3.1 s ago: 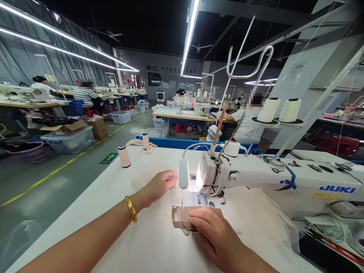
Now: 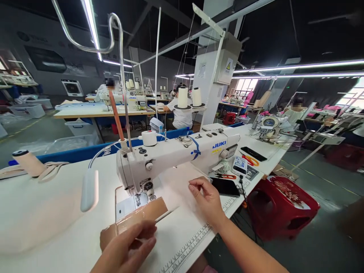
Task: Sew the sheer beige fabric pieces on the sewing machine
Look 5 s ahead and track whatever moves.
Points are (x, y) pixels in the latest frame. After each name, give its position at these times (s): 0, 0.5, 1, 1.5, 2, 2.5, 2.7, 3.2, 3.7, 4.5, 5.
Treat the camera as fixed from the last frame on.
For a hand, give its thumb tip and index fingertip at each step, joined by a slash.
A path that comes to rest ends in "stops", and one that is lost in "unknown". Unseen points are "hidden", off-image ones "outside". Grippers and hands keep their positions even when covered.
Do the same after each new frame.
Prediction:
sheer beige fabric piece: (185, 190) (158, 231) (147, 245) (143, 257) (133, 263) (141, 257) (137, 256) (137, 255) (136, 255) (134, 258) (134, 259)
left hand: (155, 241)/(158, 228) (149, 215)/(142, 234) (131, 224)/(128, 220) (148, 233)/(143, 235) (123, 239)/(116, 230) (134, 236)/(130, 233) (138, 233)/(131, 237) (135, 224)/(128, 244) (135, 224)/(129, 241) (139, 222)/(134, 226) (137, 226)/(127, 234)
right hand: (191, 186)/(189, 185) (166, 206)/(165, 208) (155, 220)/(153, 214) (142, 233)/(144, 228) (144, 235)/(149, 232) (162, 225)/(157, 216) (132, 240)/(133, 227) (137, 220)/(140, 223) (137, 221)/(140, 223) (138, 223)/(142, 228) (140, 221)/(142, 228)

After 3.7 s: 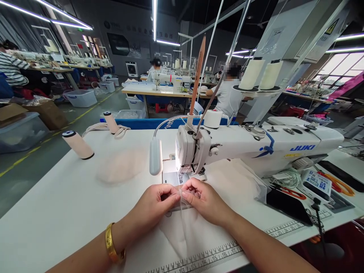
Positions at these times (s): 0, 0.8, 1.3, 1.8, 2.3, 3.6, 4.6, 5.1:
sheer beige fabric piece: (181, 221) (180, 224) (180, 225) (180, 224) (180, 224) (180, 227) (182, 225) (183, 214)
left hand: (182, 195)/(176, 207) (188, 196)/(180, 196) (184, 198)/(174, 201) (186, 198)/(177, 199) (186, 198)/(176, 201) (187, 201)/(173, 202) (179, 194)/(173, 203) (177, 191)/(178, 201)
right hand: (182, 193)/(184, 195) (184, 195)/(187, 201) (185, 194)/(187, 201) (185, 196)/(188, 203) (183, 194)/(183, 198) (185, 197)/(185, 204) (186, 194)/(190, 199) (187, 189)/(187, 190)

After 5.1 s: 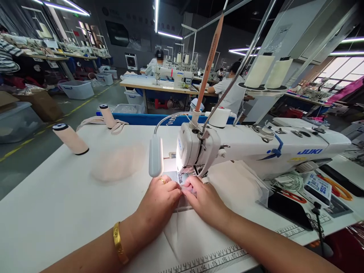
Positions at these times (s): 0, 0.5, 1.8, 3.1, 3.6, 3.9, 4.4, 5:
sheer beige fabric piece: (182, 216) (185, 208) (184, 187) (184, 195) (182, 191) (182, 196) (183, 194) (182, 189)
left hand: (176, 192)/(177, 202) (178, 194)/(185, 193) (173, 192)/(178, 194) (179, 188)/(180, 196) (176, 190)/(181, 198) (177, 200)/(181, 208) (175, 197)/(181, 204) (174, 189)/(178, 196)
right hand: (187, 189)/(187, 191) (192, 189)/(182, 189) (194, 182)/(190, 193) (179, 215)/(183, 198) (189, 196)/(188, 203) (185, 209)/(186, 207) (188, 201)/(186, 202) (187, 195)/(185, 197)

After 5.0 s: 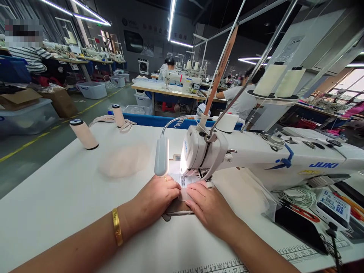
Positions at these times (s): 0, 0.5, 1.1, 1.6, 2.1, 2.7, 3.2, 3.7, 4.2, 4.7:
sheer beige fabric piece: (184, 192) (184, 188) (183, 196) (184, 201) (183, 196) (183, 195) (182, 187) (180, 184) (171, 200) (176, 206)
left hand: (177, 191)/(180, 198) (175, 185)/(179, 192) (181, 208)/(176, 208) (181, 200)/(178, 210) (176, 191)/(183, 197) (173, 204)/(181, 214) (174, 192)/(179, 199) (176, 187)/(179, 182) (159, 199)/(160, 202) (169, 188)/(168, 198)
right hand: (189, 199)/(188, 200) (189, 195)/(185, 191) (192, 202)/(182, 200) (194, 204)/(185, 205) (199, 198)/(187, 199) (197, 204)/(184, 203) (199, 196)/(184, 191) (198, 194)/(184, 186) (182, 222)/(167, 221) (188, 226)/(184, 221)

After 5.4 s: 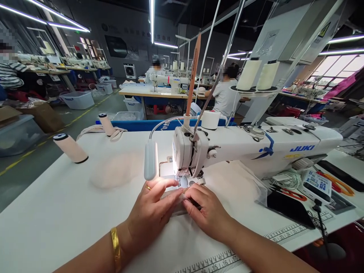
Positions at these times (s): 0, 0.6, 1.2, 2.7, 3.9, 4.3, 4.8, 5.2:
sheer beige fabric piece: (181, 203) (179, 204) outside (180, 212) (180, 200) (181, 194) (180, 200) (180, 196)
left hand: (172, 195)/(183, 191) (171, 193)/(180, 196) (201, 250)/(198, 263) (178, 199)/(177, 210) (171, 198)/(181, 201) (174, 194)/(181, 203) (172, 201)/(178, 210) (173, 194)/(179, 199)
right hand: (187, 199)/(189, 208) (185, 200)/(185, 203) (209, 261)/(210, 260) (186, 202)/(181, 204) (184, 217)/(186, 211) (187, 201)/(186, 209) (184, 214)/(188, 214) (184, 205)/(185, 205)

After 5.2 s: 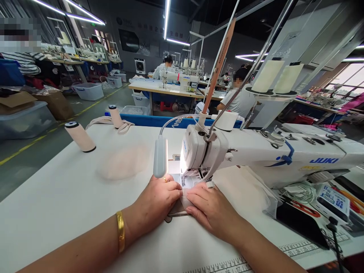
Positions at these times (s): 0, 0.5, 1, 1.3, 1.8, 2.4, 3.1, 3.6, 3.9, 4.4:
sheer beige fabric piece: (184, 196) (184, 194) (184, 188) (183, 187) (181, 191) (183, 190) (183, 186) (178, 183) (175, 186) (168, 205)
left hand: (177, 193)/(183, 199) (178, 190)/(181, 195) (178, 185)/(182, 188) (179, 189)/(175, 186) (178, 202)/(174, 210) (178, 203)/(182, 213) (178, 190)/(178, 199) (166, 188)/(170, 195) (162, 190)/(165, 197) (156, 202)/(157, 210)
right hand: (188, 206)/(189, 206) (190, 200)/(188, 202) (191, 197)/(186, 191) (192, 198)/(185, 193) (194, 202)/(186, 205) (197, 199)/(187, 203) (193, 191)/(184, 182) (194, 194)/(183, 191) (190, 204)/(178, 202) (177, 218)/(176, 187)

